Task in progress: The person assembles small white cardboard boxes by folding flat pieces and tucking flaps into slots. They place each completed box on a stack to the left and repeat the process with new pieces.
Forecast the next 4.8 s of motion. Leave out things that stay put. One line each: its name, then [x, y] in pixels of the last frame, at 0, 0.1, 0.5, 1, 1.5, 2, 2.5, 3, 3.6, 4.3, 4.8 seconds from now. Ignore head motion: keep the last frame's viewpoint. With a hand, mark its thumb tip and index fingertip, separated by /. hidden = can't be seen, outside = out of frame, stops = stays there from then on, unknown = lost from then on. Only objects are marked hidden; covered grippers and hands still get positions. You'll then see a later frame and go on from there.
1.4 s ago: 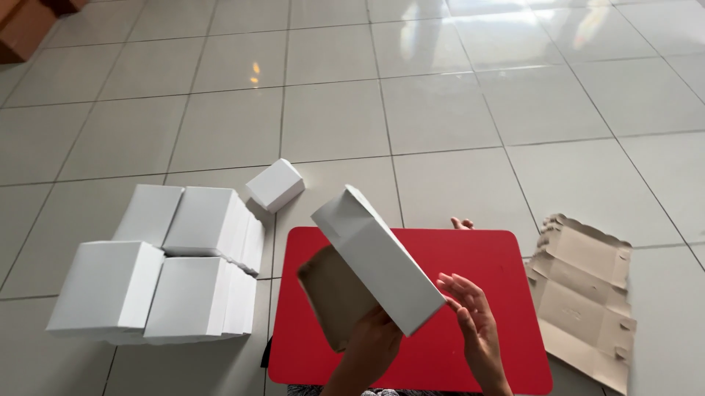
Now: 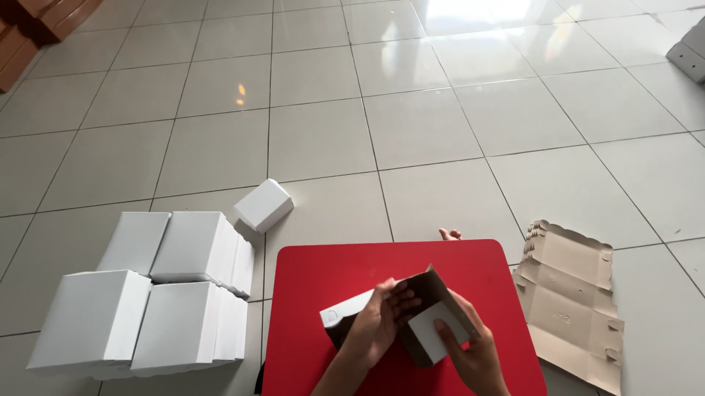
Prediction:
white cardboard box with brown interior: [405, 312] [406, 311] [402, 311] [400, 313] [399, 312] [393, 315] [389, 313] [382, 311] [383, 311] [379, 299] [374, 293]
left hand: [392, 279]/[409, 282] [397, 287]/[407, 292] [404, 299]/[412, 320] [409, 314]/[417, 315] [407, 309]/[416, 299] [388, 310]/[399, 296] [393, 315]/[398, 299] [388, 313]/[396, 298] [386, 312]/[397, 299] [396, 315]/[392, 291] [377, 300]/[370, 282]
right hand: [440, 323]/[443, 292] [455, 312]/[444, 290] [452, 302]/[439, 278] [407, 326]/[418, 305] [410, 308]/[419, 301] [411, 306]/[415, 309] [412, 306]/[409, 302] [411, 314]/[411, 308] [404, 315]/[406, 306] [409, 309]/[412, 296] [386, 332]/[390, 294]

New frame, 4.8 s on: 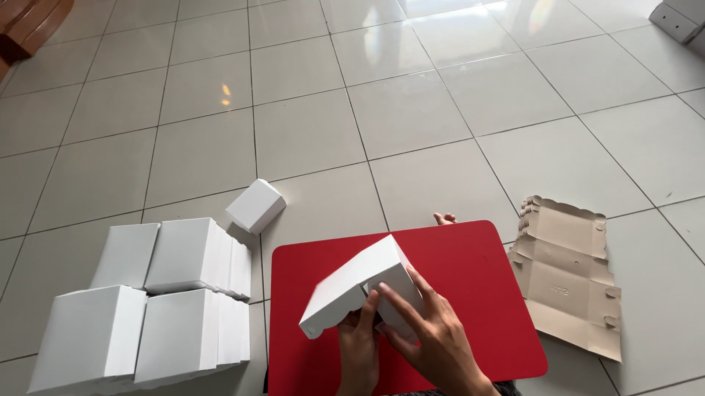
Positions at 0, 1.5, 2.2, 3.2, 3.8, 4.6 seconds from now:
white cardboard box with brown interior: [369, 288] [385, 296] [379, 291] [374, 280] [370, 279] [401, 308]
left hand: [373, 295]/[364, 277] [393, 310]/[395, 297] [388, 290]/[397, 287] [388, 286]/[395, 288] [382, 286]/[393, 287] [338, 323]/[353, 287]
right hand: [384, 326]/[384, 288] [401, 314]/[412, 284] [418, 295]/[424, 293] [416, 290]/[420, 296] [402, 304]/[405, 301] [455, 255]/[452, 265]

